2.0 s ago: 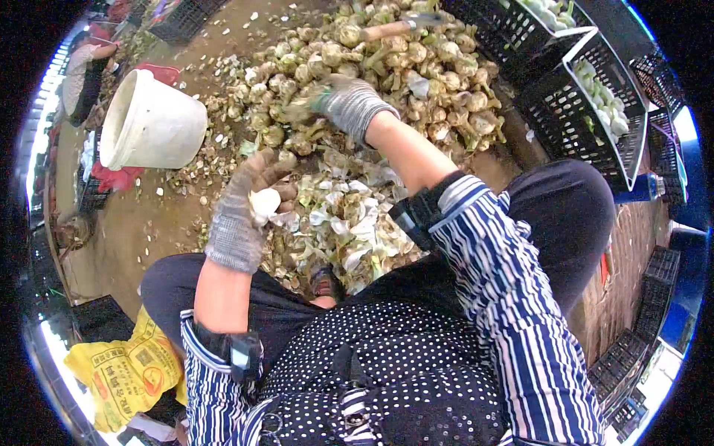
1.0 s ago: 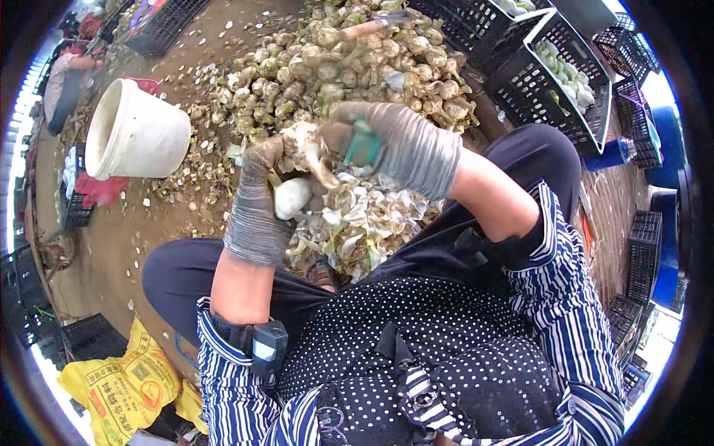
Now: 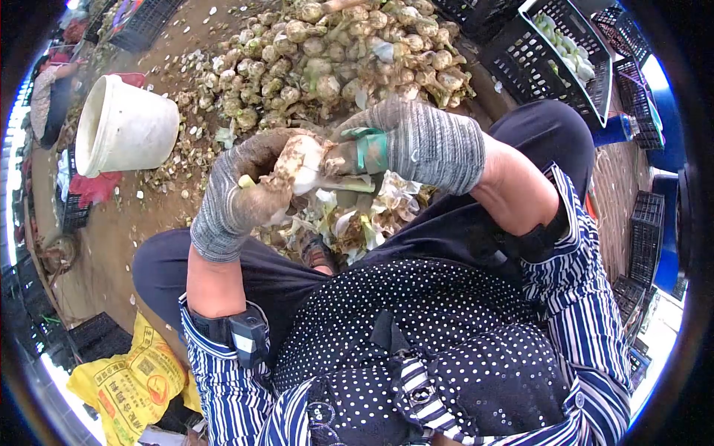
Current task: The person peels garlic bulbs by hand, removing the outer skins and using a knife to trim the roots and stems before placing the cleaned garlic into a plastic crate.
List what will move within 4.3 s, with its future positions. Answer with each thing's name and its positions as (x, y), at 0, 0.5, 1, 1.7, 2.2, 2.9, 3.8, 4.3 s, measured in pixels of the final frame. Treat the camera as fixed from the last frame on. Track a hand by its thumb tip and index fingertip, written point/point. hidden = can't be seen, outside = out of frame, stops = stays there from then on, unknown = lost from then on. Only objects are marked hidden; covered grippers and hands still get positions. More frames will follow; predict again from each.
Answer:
small white garlic bulb: hidden hidden (266, 200) (285, 167) (271, 166) (258, 167) (278, 162) hidden
garlic bulb with long stem: (301, 163) (313, 138) (284, 134) (299, 106) (287, 112) (269, 104) (308, 122) (309, 121)
left hand: (296, 183)/(298, 134) (327, 159)/(317, 110) (268, 144)/(291, 108) (270, 110)/(300, 108) (246, 104)/(288, 103) (233, 109)/(267, 94) (312, 147)/(293, 103) (320, 149)/(298, 113)
right hand: (343, 163)/(330, 156) (345, 155)/(344, 151) (375, 106)/(360, 85) (327, 133)/(322, 97) (338, 146)/(339, 116) (365, 118)/(363, 99) (337, 135)/(333, 132) (350, 127)/(341, 106)

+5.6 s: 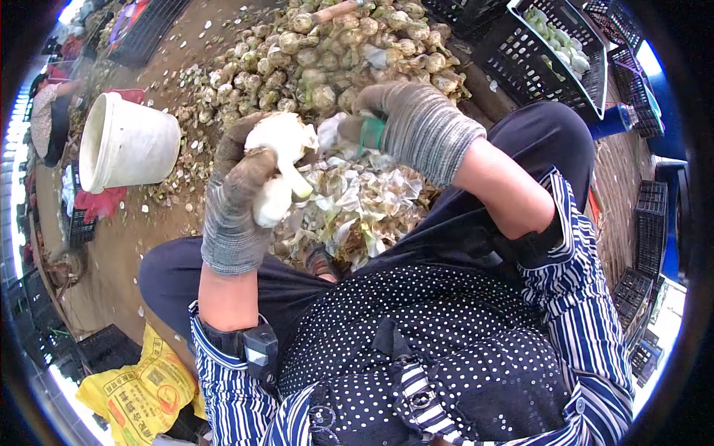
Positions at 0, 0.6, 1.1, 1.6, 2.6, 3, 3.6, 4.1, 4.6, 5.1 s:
small white garlic bulb: (271, 202) (289, 198) (284, 210) (266, 201) (284, 201) (283, 206) (299, 200) (300, 203) (296, 207) (284, 203)
garlic bulb with long stem: (281, 138) (296, 136) (302, 144) (274, 147) (299, 147) (299, 157) (311, 126) (311, 141) (312, 153) (298, 154)
left hand: (267, 157)/(273, 119) (301, 156)/(278, 119) (281, 153)/(291, 121) (224, 140)/(275, 121) (244, 134)/(291, 120) (254, 130)/(296, 116) (297, 147)/(297, 105) (305, 161)/(305, 120) (306, 173)/(307, 128) (268, 171)/(299, 122)
right hand: (357, 128)/(367, 113) (346, 163)/(330, 154) (354, 167)/(339, 168) (382, 139)/(393, 129) (334, 129)/(331, 137) (349, 124)/(350, 100) (330, 137)/(330, 97) (357, 138)/(337, 107) (339, 141)/(342, 128) (343, 118)/(348, 117)

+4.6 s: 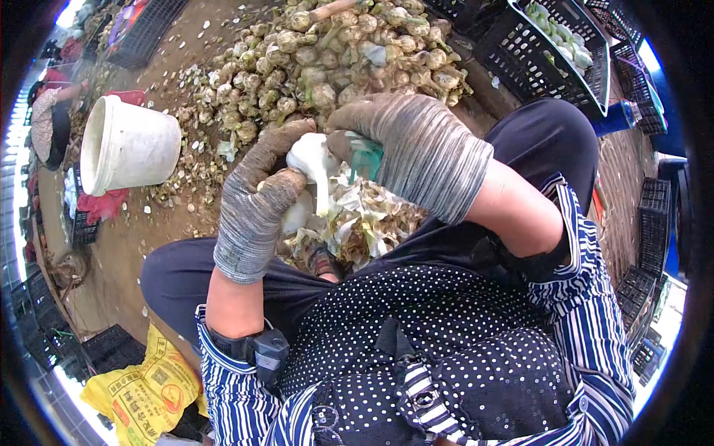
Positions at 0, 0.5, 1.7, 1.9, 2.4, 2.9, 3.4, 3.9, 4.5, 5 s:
small white garlic bulb: (297, 212) (284, 209) (285, 205) (294, 191) (295, 169) (293, 147) (330, 128) (319, 148) (370, 73) hidden
garlic bulb with long stem: (311, 156) (297, 158) (299, 158) (308, 141) (308, 118) (297, 101) (328, 88) (320, 116) (374, 49) hidden
left hand: (305, 178)/(307, 130) (266, 178)/(298, 123) (255, 163)/(308, 120) (262, 152)/(306, 115) (271, 123)/(307, 97) (253, 96)/(303, 80) (293, 81)/(339, 78) (286, 102)/(323, 105) (348, 24)/(381, 39) outside
right hand: (340, 143)/(342, 129) (343, 120)/(348, 118) (350, 137)/(365, 120) (343, 141)/(355, 114) (368, 156)/(363, 137) (383, 147)/(384, 128) (381, 137)/(377, 128) (390, 191)/(383, 179) (410, 222)/(394, 211) (414, 201)/(398, 194)

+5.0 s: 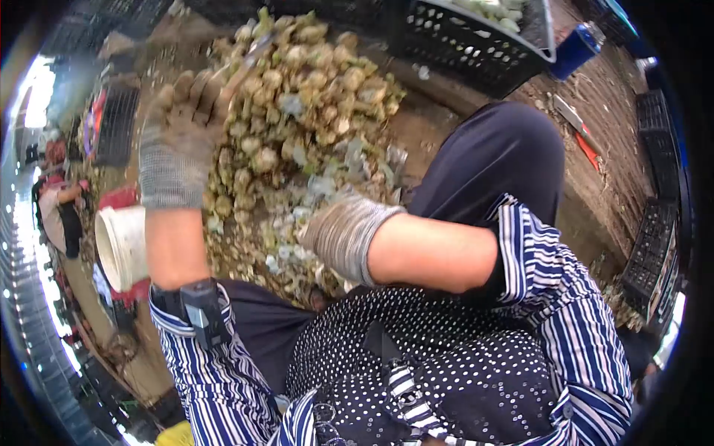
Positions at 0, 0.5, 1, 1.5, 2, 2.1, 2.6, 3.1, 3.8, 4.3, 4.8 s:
large garlic bulb with thick stem: hidden hidden (264, 155) (173, 260) (203, 263) (201, 269) (190, 256) (208, 285) (186, 285) (180, 275) (196, 261)
left hand: (159, 92)/(192, 73) (144, 263)/(152, 265) (149, 283)/(165, 265) (139, 254)/(180, 236) (171, 251)/(210, 244) (170, 252)/(208, 243) (166, 264)/(184, 237) (216, 302)/(196, 258) (187, 304)/(180, 252) (149, 273)/(168, 252) (172, 242)/(192, 228)
right hand: (344, 254)/(332, 248) (305, 206)/(306, 190) (259, 167)/(270, 146) (181, 265)/(172, 230) (227, 263)/(221, 251) (223, 277)/(219, 268) (210, 266)/(212, 258) (207, 267)/(224, 260) (173, 253)/(186, 251) (233, 275)/(216, 245) (212, 282)/(205, 270)

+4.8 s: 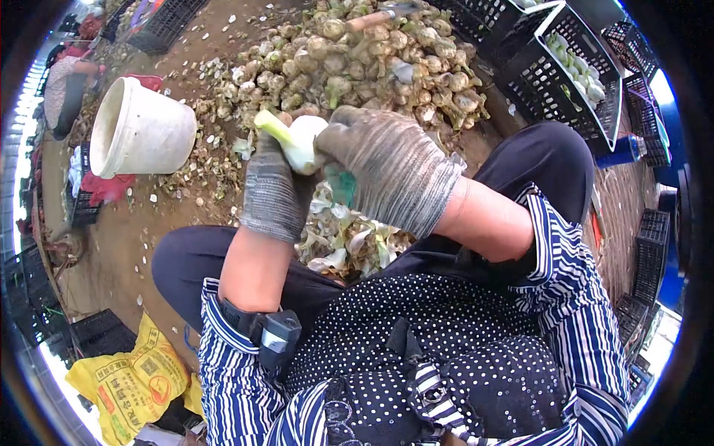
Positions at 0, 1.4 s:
large garlic bulb with thick stem: (307, 144) (223, 126)
left hand: (273, 112)/(306, 112) (198, 103)/(221, 95)
right hand: (336, 172)/(332, 154) (368, 152)/(347, 117)

